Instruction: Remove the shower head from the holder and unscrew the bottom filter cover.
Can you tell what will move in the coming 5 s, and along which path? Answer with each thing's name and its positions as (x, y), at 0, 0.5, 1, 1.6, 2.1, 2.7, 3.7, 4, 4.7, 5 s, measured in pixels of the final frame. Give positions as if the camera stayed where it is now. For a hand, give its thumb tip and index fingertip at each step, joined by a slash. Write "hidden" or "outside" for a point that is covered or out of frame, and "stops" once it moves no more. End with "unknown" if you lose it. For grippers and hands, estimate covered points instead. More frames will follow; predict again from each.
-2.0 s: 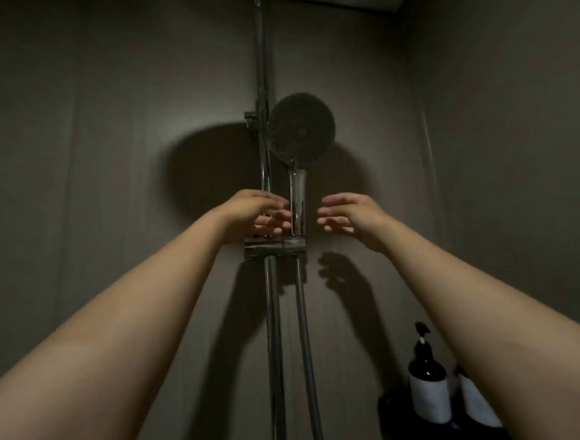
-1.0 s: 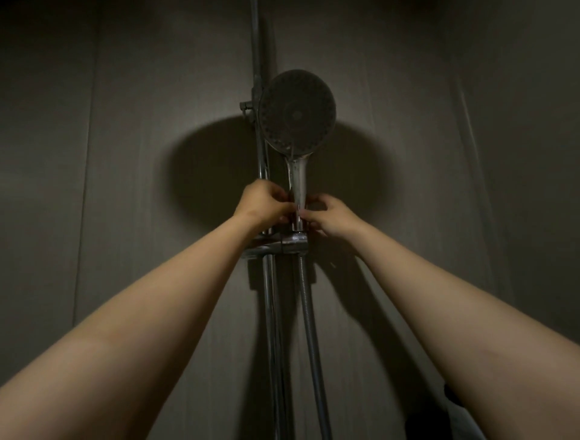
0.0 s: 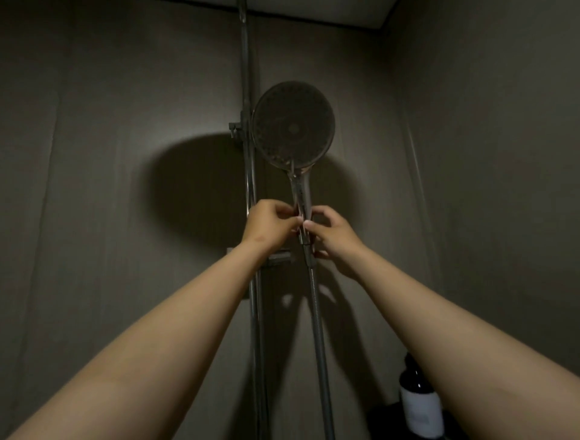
chrome shower head: (294, 145) (280, 234) (307, 342) hidden hidden hidden hidden hidden hidden hidden
metal shower hose: (320, 354) outside outside hidden hidden hidden hidden hidden hidden hidden
left hand: (301, 218)/(295, 208) (297, 321)/(298, 312) outside unknown
right hand: (305, 222)/(303, 212) (303, 320)/(305, 304) outside unknown

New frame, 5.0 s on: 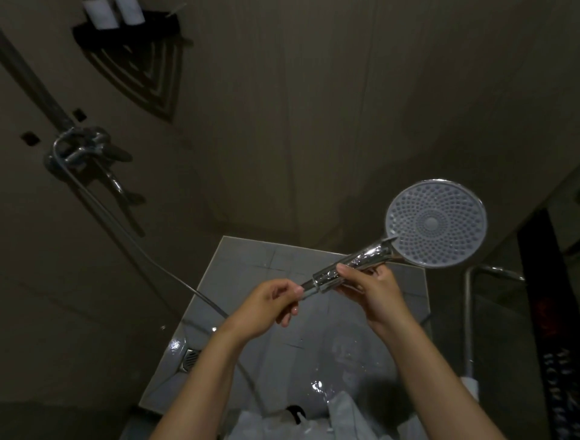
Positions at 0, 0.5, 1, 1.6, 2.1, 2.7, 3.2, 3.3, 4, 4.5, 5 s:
chrome shower head: (416, 230) (415, 232) (416, 231) (414, 233) (411, 234) (407, 229) stops
metal shower hose: (163, 269) (153, 285) (166, 273) (156, 284) (162, 279) (152, 285) (155, 283) (155, 284) (150, 291) (152, 286) (149, 286)
left hand: (301, 288)/(303, 300) (308, 306)/(298, 292) (306, 288)/(306, 305) (309, 301)/(301, 296) (302, 289)/(308, 307) (298, 294)/(298, 310) (301, 310)/(291, 298) (298, 305)/(287, 300) (297, 307)/(295, 284) (295, 303)/(290, 307) (294, 292)/(301, 314)
right hand: (336, 268)/(345, 262) (334, 268)/(343, 261) (338, 266)/(347, 260) (337, 269)/(344, 263) (334, 271)/(341, 265) (330, 270)/(338, 262) (325, 272)/(333, 264) (325, 272)/(333, 264) (323, 274)/(332, 264) (327, 273)/(338, 265) (327, 273)/(334, 262)

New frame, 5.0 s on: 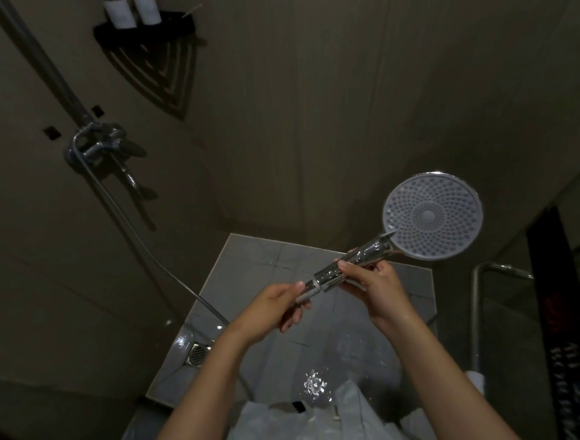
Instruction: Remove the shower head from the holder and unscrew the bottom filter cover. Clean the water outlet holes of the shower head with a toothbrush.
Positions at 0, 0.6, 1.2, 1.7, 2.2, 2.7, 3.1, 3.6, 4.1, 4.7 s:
chrome shower head: (414, 224) (418, 226) (421, 225) (444, 219) (438, 212) (421, 195) (410, 187) (370, 173) (354, 175) (334, 170)
metal shower hose: (167, 271) (170, 267) (172, 266) (177, 264) (172, 269) (175, 264) (173, 266) (180, 266) (183, 257) (182, 261)
left hand: (304, 282)/(310, 303) (304, 281)/(305, 303) (312, 294)/(303, 290) (285, 270)/(295, 293) (284, 268)/(292, 289) (285, 250)/(291, 274) (312, 275)/(303, 261) (345, 268)/(332, 240) (350, 267)/(350, 249) (338, 258)/(324, 246)
right hand: (337, 264)/(344, 254) (341, 263)/(349, 253) (342, 261)/(349, 253) (361, 251)/(372, 245) (361, 253)/(370, 243) (356, 250)/(369, 237) (350, 248)/(366, 238) (343, 247)/(343, 246) (340, 252)/(343, 221) (318, 249)/(324, 228)

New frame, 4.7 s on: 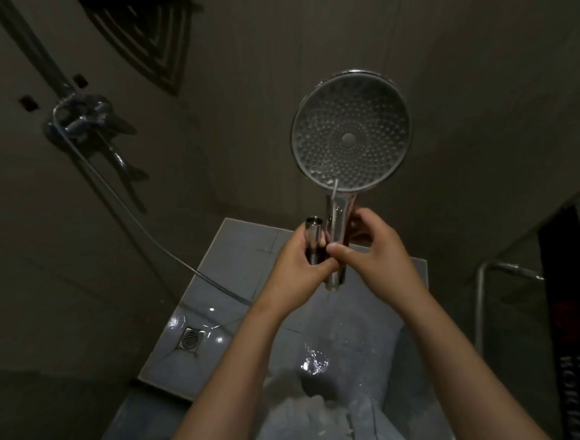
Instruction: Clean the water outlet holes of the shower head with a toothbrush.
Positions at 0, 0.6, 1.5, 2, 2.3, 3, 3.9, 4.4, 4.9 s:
chrome shower head: (346, 159) (280, 119) (160, 32) outside outside outside (184, 8) (310, 67) (370, 99)
metal shower hose: (172, 256) (139, 207) (100, 129) (163, 36) (164, 20) (161, 25) (103, 136) (177, 179) (180, 217)
white toothbrush with black bristles: outside outside outside outside outside outside (259, 68) (391, 125) (516, 105)
left hand: (344, 257)/(331, 244) (281, 200)/(267, 190) (180, 95)/(169, 79) (169, 12)/outside outside outside (216, 92)/(203, 78) (323, 165)/(309, 147) (368, 197)/(357, 176)
right hand: (325, 247)/(331, 223) (265, 194)/(265, 171) (169, 89)/(160, 62) outside outside outside (280, 76)/(272, 69) (423, 147)/(419, 139) (555, 161)/(568, 146)

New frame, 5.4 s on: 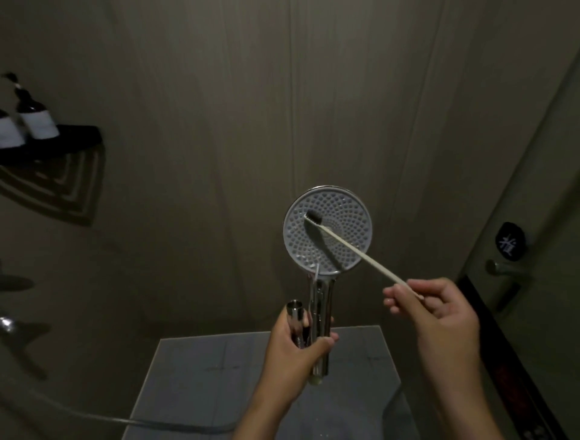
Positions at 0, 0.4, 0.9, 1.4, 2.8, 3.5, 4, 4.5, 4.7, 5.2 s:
chrome shower head: (325, 245) (333, 243) (334, 247) (324, 262) (321, 265) (303, 264) (297, 263) (292, 257) stops
metal shower hose: (118, 420) (131, 407) (129, 427) (121, 428) outside outside outside (110, 435) (108, 434) outside
white toothbrush with black bristles: (362, 255) (363, 239) (370, 243) (361, 257) (345, 275) (381, 267) (349, 278) (337, 277) (331, 281) (352, 282)
left hand: (335, 338)/(318, 321) (327, 326)/(304, 317) (328, 324)/(308, 312) (319, 342)/(298, 326) (320, 346)/(297, 338) (309, 341)/(288, 335) (305, 339)/(285, 331) (302, 333)/(281, 325) stops
right hand: (396, 284)/(404, 283) (402, 274)/(405, 283) (388, 276)/(391, 301) (386, 285)/(392, 310) (372, 307)/(380, 328) (395, 299)/(397, 321) (367, 305)/(371, 326) (354, 310)/(360, 333) (348, 311)/(354, 335) (369, 310)/(374, 335)

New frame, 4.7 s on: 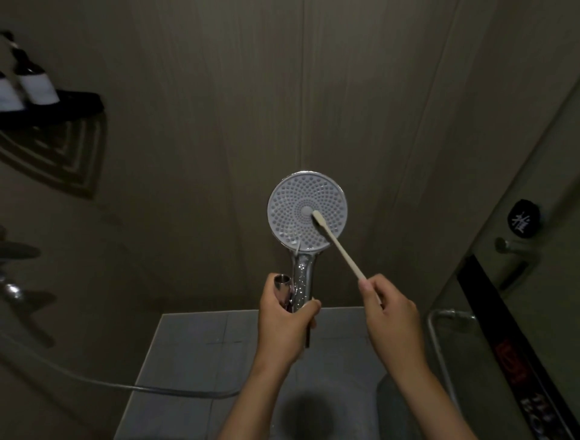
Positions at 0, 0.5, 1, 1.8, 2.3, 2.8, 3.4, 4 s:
chrome shower head: (306, 226) (304, 228) (304, 226) (302, 228) (288, 227) (293, 229) (298, 227) (288, 228)
metal shower hose: (127, 387) (131, 395) (130, 391) (134, 392) (131, 388) (129, 394) (125, 393) (115, 394)
white toothbrush with black bristles: (343, 252) (364, 253) (335, 256) (342, 244) (332, 273) (327, 257) (324, 238) (306, 268)
left hand: (316, 300)/(297, 290) (315, 300)/(295, 292) (316, 299)/(296, 293) (313, 299)/(294, 292) (302, 296)/(283, 290) (302, 301)/(283, 293) (303, 299)/(286, 290) (295, 301)/(278, 291)
right hand: (361, 281)/(367, 304) (381, 281)/(386, 304) (352, 285)/(358, 305) (364, 265)/(379, 291) (362, 284)/(377, 308) (354, 270)/(366, 293) (350, 255)/(366, 283) (334, 279)/(352, 306)

